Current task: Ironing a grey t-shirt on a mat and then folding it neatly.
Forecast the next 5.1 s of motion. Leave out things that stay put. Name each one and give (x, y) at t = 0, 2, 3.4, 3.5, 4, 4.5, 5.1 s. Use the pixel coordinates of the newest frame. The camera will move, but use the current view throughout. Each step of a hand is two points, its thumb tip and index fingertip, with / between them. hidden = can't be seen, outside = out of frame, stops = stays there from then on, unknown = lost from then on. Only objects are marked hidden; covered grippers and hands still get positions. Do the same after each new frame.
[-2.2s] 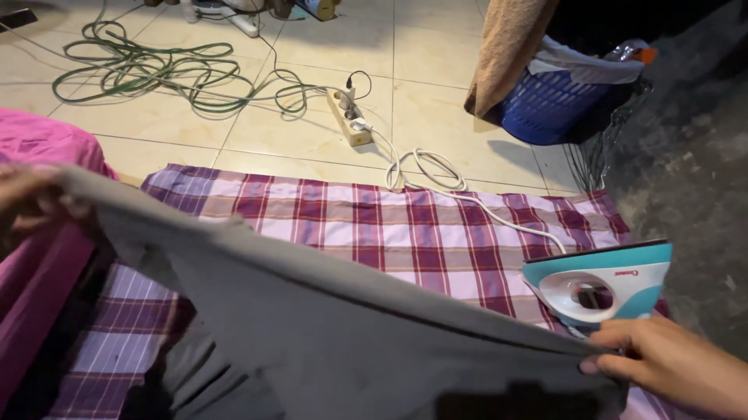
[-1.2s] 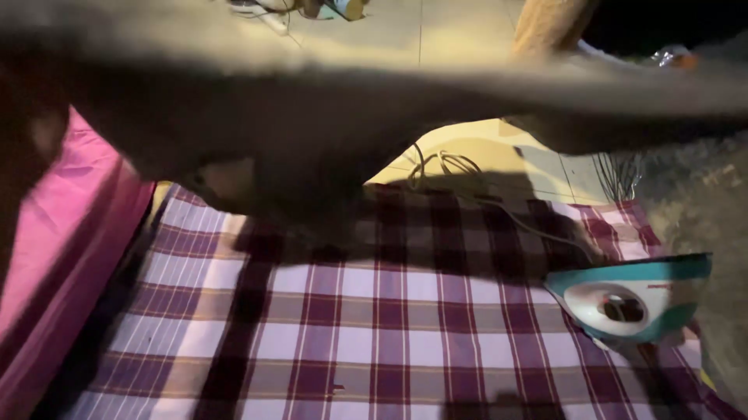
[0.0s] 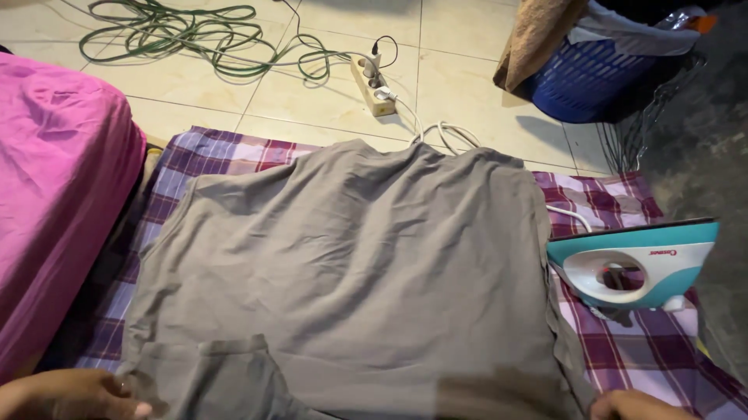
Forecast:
grey t-shirt: (351, 286) (351, 253) (369, 248) (369, 248) (369, 248) (379, 248) (376, 251)
teal and white iron: (631, 266) (680, 267) (671, 245) (669, 245) (654, 240) stops
left hand: (140, 410)/(126, 411) (198, 298)/(189, 263) (256, 276)/(265, 246) (304, 267)/(324, 233) (473, 258)/(475, 234) (498, 282)/(496, 263) (471, 292)/(454, 272)
right hand: outside (670, 285)/(665, 288) (671, 250)/(675, 255) (669, 250)/(674, 253) (658, 259)/(677, 257) (588, 308)/(590, 315) (570, 337)/(562, 301)

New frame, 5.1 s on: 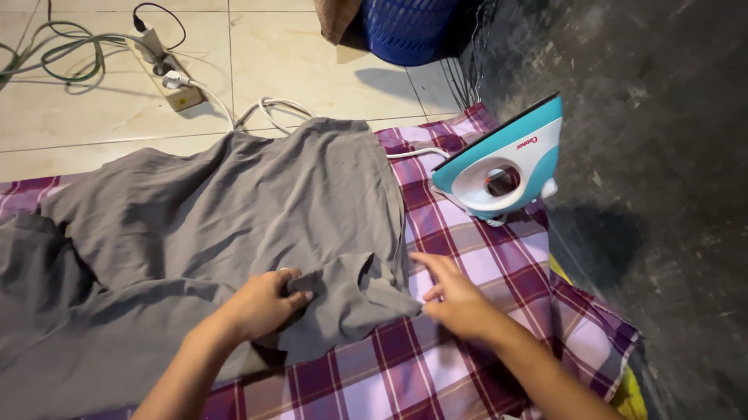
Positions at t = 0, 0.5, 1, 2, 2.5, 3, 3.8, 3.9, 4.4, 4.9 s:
grey t-shirt: (216, 274) (219, 275) (220, 268) (206, 266) (204, 272) (183, 267) (214, 266) (224, 264) (213, 264) (213, 300)
left hand: (309, 298)/(295, 277) (330, 322)/(332, 310) (355, 299)/(356, 285) (282, 268)/(290, 248) (319, 354)/(328, 285) (113, 349)/(131, 298) outside outside outside outside
right hand: (424, 305)/(412, 268) (423, 312)/(401, 279) (436, 308)/(420, 274) (439, 296)/(449, 298) (452, 270)/(441, 269) (438, 282)/(434, 283) (450, 266)/(456, 268) (458, 267)/(462, 264) (491, 236)/(486, 241) (479, 294)/(489, 297)

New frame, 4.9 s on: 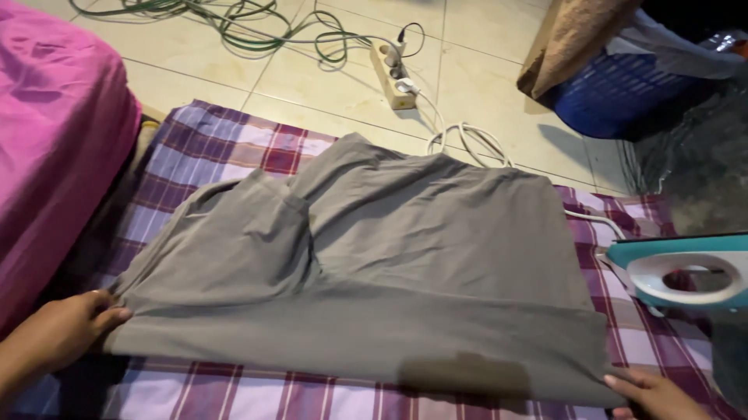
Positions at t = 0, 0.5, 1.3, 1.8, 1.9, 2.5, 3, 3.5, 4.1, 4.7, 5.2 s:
grey t-shirt: (374, 274) (366, 280) (354, 263) (351, 246) (353, 243) (326, 222) (335, 227) (323, 224) (343, 237) (359, 254) (359, 254)
left hand: (128, 311)/(111, 313) (129, 307)/(102, 314) (196, 258)/(185, 235) (230, 190)/(202, 164) (235, 195)/(215, 179) (188, 181)/(169, 173) (194, 181)/(170, 168) (224, 185)/(223, 166) (221, 170)/(216, 171) (243, 226)/(240, 205) (271, 256)/(259, 222)
right hand: (608, 377)/(611, 385) (579, 322)/(589, 315) (415, 250)/(406, 236) (319, 138)/(309, 132) (310, 149)/(301, 145) (289, 95)/(293, 83) (274, 144)/(269, 126) (318, 165)/(315, 153) (296, 201)/(303, 208) (295, 218)/(289, 203) (277, 272)/(283, 231)

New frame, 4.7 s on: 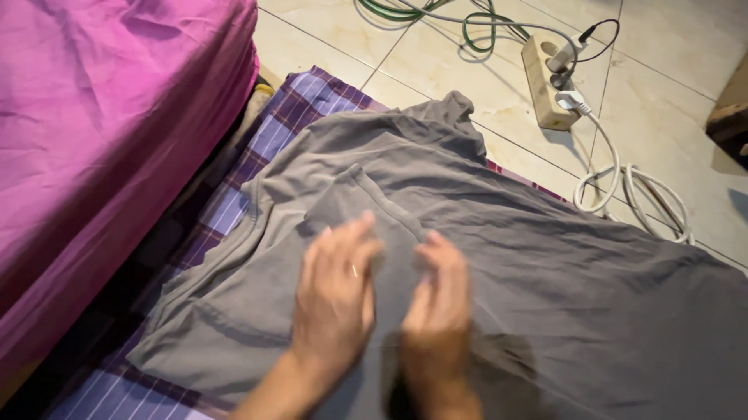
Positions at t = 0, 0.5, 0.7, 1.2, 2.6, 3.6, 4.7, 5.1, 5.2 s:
left hand: (361, 264)/(365, 237) (378, 302)/(376, 257) (420, 357)/(427, 308) outside/(461, 368) outside outside outside/(607, 379) outside outside
right hand: (428, 274)/(425, 251) (385, 333)/(406, 282) (428, 358)/(450, 310) outside/(615, 409) outside outside outside outside outside

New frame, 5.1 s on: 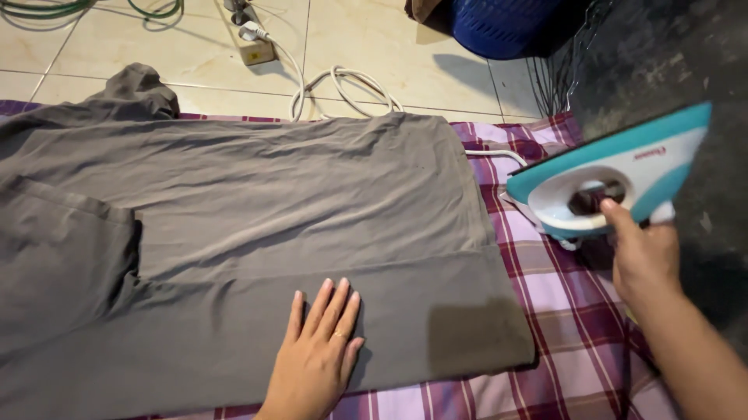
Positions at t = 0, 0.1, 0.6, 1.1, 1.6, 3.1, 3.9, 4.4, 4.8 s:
teal and white iron: (608, 181) (601, 168) (453, 321) (394, 330) (232, 362) (390, 235) (231, 262) (315, 236) (432, 223)
left hand: (358, 339)/(353, 292) (358, 344)/(353, 297) (282, 328)/(269, 283) (60, 356)/(21, 314) (25, 373)/outside (218, 218)/(213, 184) (97, 336)/(41, 293) stops
right hand: (606, 207)/(631, 185) (608, 192)/(632, 169) (432, 330)/(457, 289) (367, 352)/(389, 305) (169, 395)/(214, 345) (363, 243)/(381, 207) (167, 280)/(195, 236) (259, 242)/(282, 204) (399, 221)/(423, 194)

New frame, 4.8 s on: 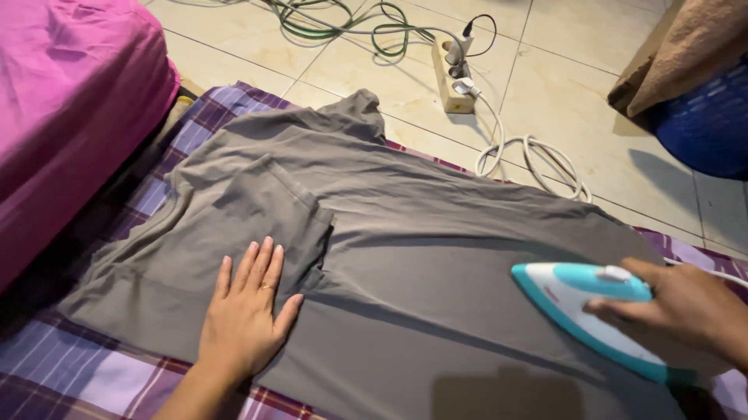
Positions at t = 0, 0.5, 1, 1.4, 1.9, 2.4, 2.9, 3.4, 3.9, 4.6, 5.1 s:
teal and white iron: (602, 315) (455, 268) (421, 243) (292, 261) (183, 252) (177, 295) (245, 374) (665, 376) outside outside outside
left hand: (298, 298)/(275, 247) (297, 302)/(275, 250) (203, 239)/(199, 218) (154, 263)/(132, 261) (141, 259)/(124, 258) (142, 258)/(130, 261) (156, 267)/(136, 247) (304, 373)/(308, 313) (306, 384)/(318, 321) (396, 344)/(437, 291) (372, 388)/(421, 340)
right hand: (591, 306)/(617, 285) (430, 261)/(463, 236) (404, 225)/(444, 212) (305, 256)/(354, 231) (189, 240)/(234, 226) (182, 265)/(230, 256) (267, 357)/(317, 329) (696, 392)/(705, 359) outside outside outside

